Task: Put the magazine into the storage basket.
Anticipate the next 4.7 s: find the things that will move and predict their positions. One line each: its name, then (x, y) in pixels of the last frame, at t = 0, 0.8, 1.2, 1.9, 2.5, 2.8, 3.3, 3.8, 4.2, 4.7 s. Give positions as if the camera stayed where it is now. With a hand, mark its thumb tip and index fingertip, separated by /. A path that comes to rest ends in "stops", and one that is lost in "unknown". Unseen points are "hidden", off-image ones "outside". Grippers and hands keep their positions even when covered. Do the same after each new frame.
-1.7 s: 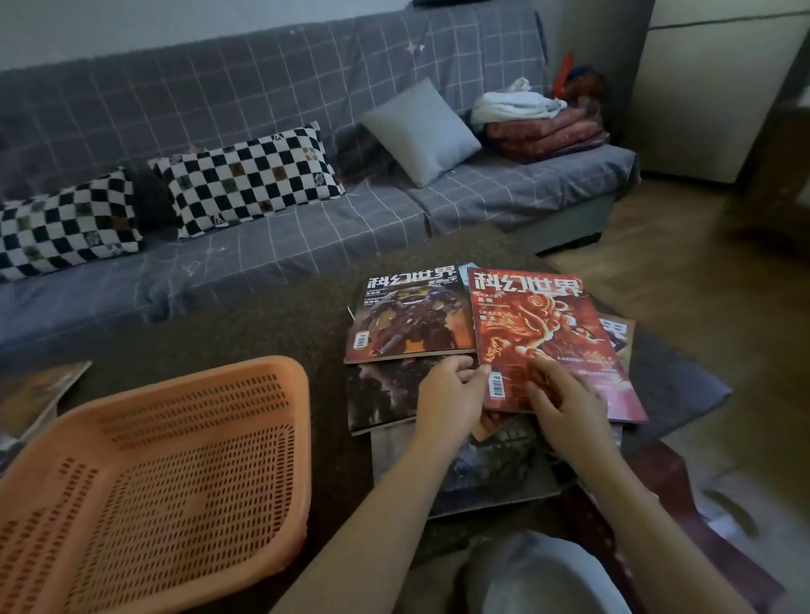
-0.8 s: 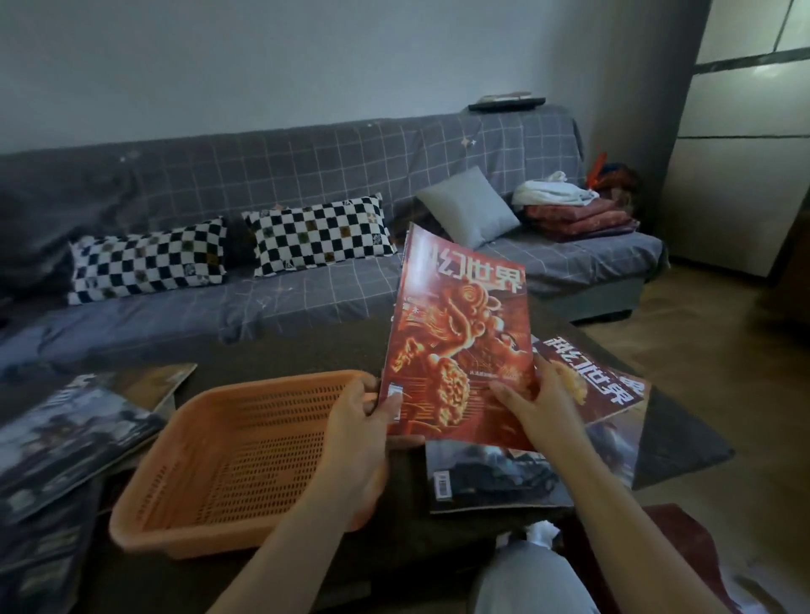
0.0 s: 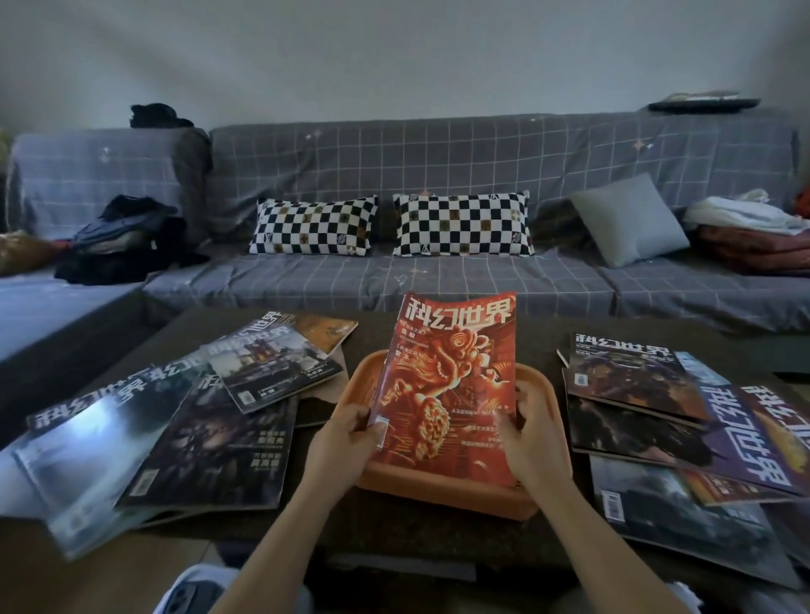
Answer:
red magazine with ornate lion cover: (449, 386) (465, 385) (458, 404) (452, 405) (452, 405) (452, 405) (452, 405) (452, 405) (452, 405) hidden
dark magazine with armored robot cover: (633, 376) (633, 376) (633, 376) (633, 376) (633, 376) (633, 371) (641, 380) (651, 357) (567, 355) (461, 401)
left hand: (386, 422)/(381, 418) (415, 422)/(400, 396) (408, 425)/(392, 405) (477, 386)/(466, 362) (589, 363)/(592, 367) (589, 372)/(573, 377) (604, 378)/(577, 382) (597, 362)/(581, 349) (497, 379)/(492, 352) (413, 411)/(404, 401)
right hand: (493, 406)/(506, 382) (515, 395)/(523, 367) (502, 427)/(515, 404) (525, 395)/(530, 381) (649, 386)/(654, 381) (654, 398)/(678, 393) (688, 411)/(698, 425) (694, 426)/(687, 438) (622, 391)/(627, 375) (513, 407)/(513, 395)

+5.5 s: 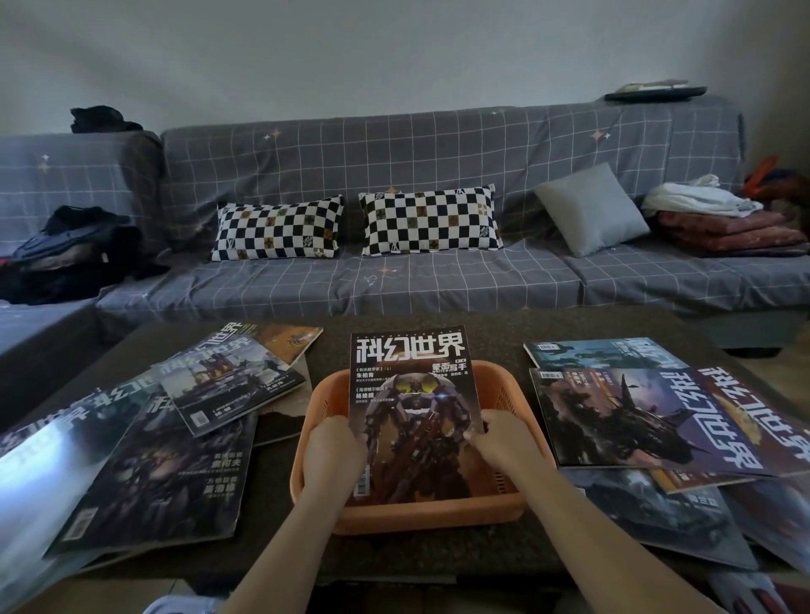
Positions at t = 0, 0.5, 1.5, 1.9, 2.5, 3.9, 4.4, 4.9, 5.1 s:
purple magazine with spaceship cover: (639, 422) (639, 422) (639, 422) (639, 422) (643, 428) (449, 368) (421, 405) (418, 414) (418, 415)
left hand: (361, 431)/(360, 442) (362, 425)/(367, 447) (531, 386)/(535, 382) (628, 384)/(621, 373) (629, 402)/(590, 368) (393, 360)/(389, 365) (363, 393)/(360, 394) (354, 410)/(355, 405) (357, 409)/(363, 411)
right hand: (465, 425)/(465, 435) (464, 424)/(464, 430) (581, 406)/(583, 394) (685, 445)/(695, 446) (688, 447)/(729, 433) (508, 362)/(505, 345) (471, 391)/(468, 372) (468, 405)/(470, 402) (467, 406)/(469, 399)

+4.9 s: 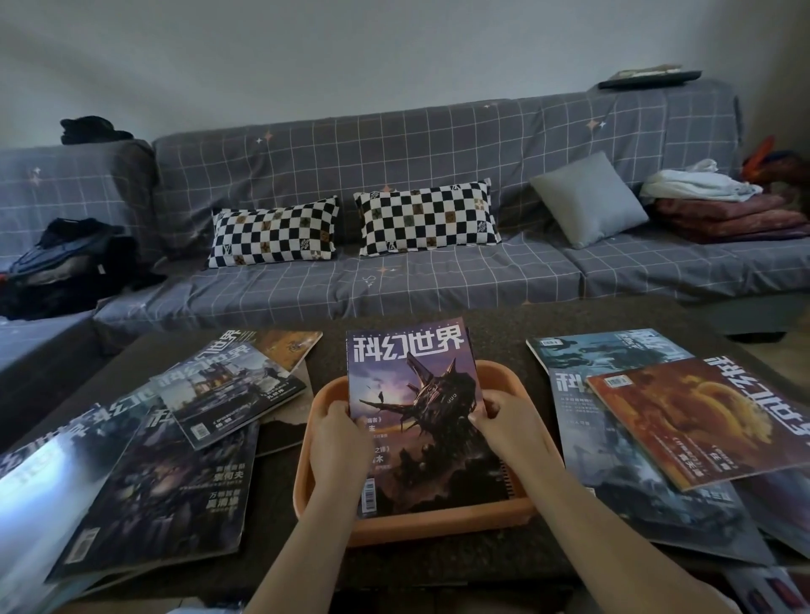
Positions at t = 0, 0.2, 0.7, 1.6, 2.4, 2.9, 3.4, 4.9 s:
orange magazine with golden dragon cover: (696, 418) (696, 418) (696, 418) (696, 418) (681, 425) (670, 435) (654, 393) (423, 414)
left hand: (356, 416)/(357, 411) (359, 415)/(365, 417) (358, 415)/(375, 427) (393, 396)/(376, 373) (639, 382)/(637, 383) (654, 391)/(634, 390) (624, 377)/(610, 388) (368, 431)/(348, 411)
right hand: (471, 407)/(474, 403) (470, 407)/(473, 401) (471, 412)/(469, 417) (471, 394)/(481, 383) (700, 439)/(701, 433) (712, 459)/(735, 430) (711, 441)/(769, 408) (471, 422)/(479, 407)

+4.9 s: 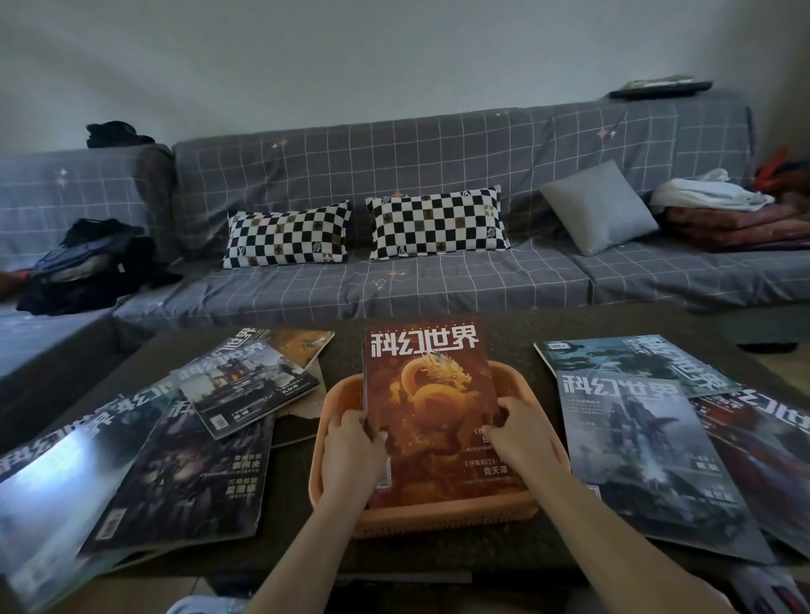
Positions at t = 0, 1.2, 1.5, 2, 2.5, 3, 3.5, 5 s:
gray-blue magazine with rocket cover: (645, 456) (645, 456) (645, 456) (645, 456) (648, 454) (680, 449) (590, 394) (432, 416)
left hand: (380, 425)/(361, 406) (387, 415)/(374, 392) (457, 401)/(444, 373) (639, 431)/(629, 406) (604, 455)/(577, 431) (638, 456)/(607, 416) (527, 406)/(505, 372) (370, 421)/(379, 429)
right hand: (479, 419)/(487, 405) (482, 408)/(489, 393) (520, 394)/(522, 376) (692, 451)/(695, 442) (718, 492)/(729, 488) (746, 495)/(766, 497) (649, 419)/(643, 405) (474, 418)/(478, 403)

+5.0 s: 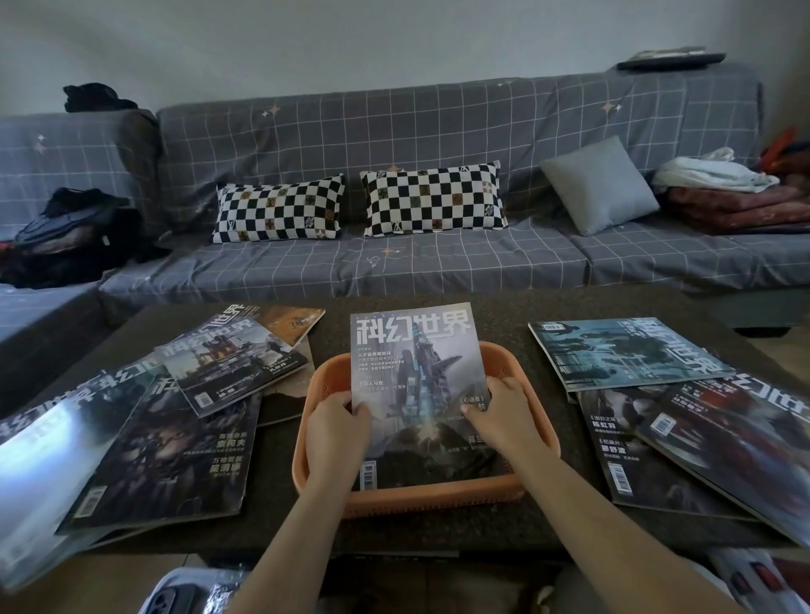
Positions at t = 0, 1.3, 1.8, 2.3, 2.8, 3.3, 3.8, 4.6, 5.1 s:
gray-blue magazine with rocket cover: (421, 396) (419, 394) (406, 391) (406, 391) (406, 391) (406, 391) (406, 391) (406, 391) hidden
magazine with red armored creature cover: (740, 443) (740, 443) (740, 443) (740, 443) (711, 443) (740, 465) (726, 489) (490, 354) (425, 384)
left hand: (358, 401)/(367, 409) (388, 406)/(366, 400) (415, 380)/(390, 344) (597, 395)/(590, 372) (668, 418)/(653, 409) (716, 460)/(698, 452) (668, 481)/(657, 470) (420, 372)/(410, 348) (376, 399)/(360, 389)
right hand: (464, 399)/(469, 383) (459, 408)/(458, 408) (476, 379)/(490, 351) (661, 428)/(661, 407) (755, 497)/(788, 479) outside outside (554, 386)/(569, 354) (466, 389)/(477, 361)

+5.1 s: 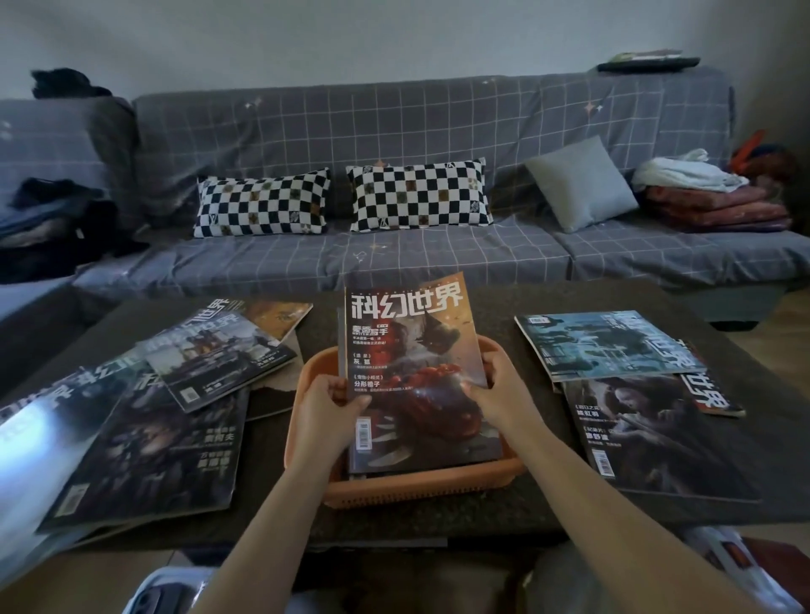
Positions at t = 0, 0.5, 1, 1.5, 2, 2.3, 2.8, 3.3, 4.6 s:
dark magazine with gray figures cover: (652, 428) (652, 428) (652, 428) (652, 428) (652, 428) (652, 428) (646, 422) (689, 460) (410, 358)
left hand: (367, 390)/(350, 381) (350, 385)/(342, 375) (352, 387)/(360, 396) (353, 384)/(357, 386) (518, 379)/(513, 349) (626, 418)/(609, 386) (605, 424)/(583, 421) (630, 451)/(605, 450) (367, 401)/(349, 381)
right hand: (456, 380)/(466, 353) (453, 386)/(463, 369) (452, 384)/(461, 362) (452, 382)/(462, 367) (567, 381)/(570, 355) (675, 434)/(680, 418) (694, 450)/(713, 460) (757, 493)/(749, 496) (451, 388)/(454, 365)

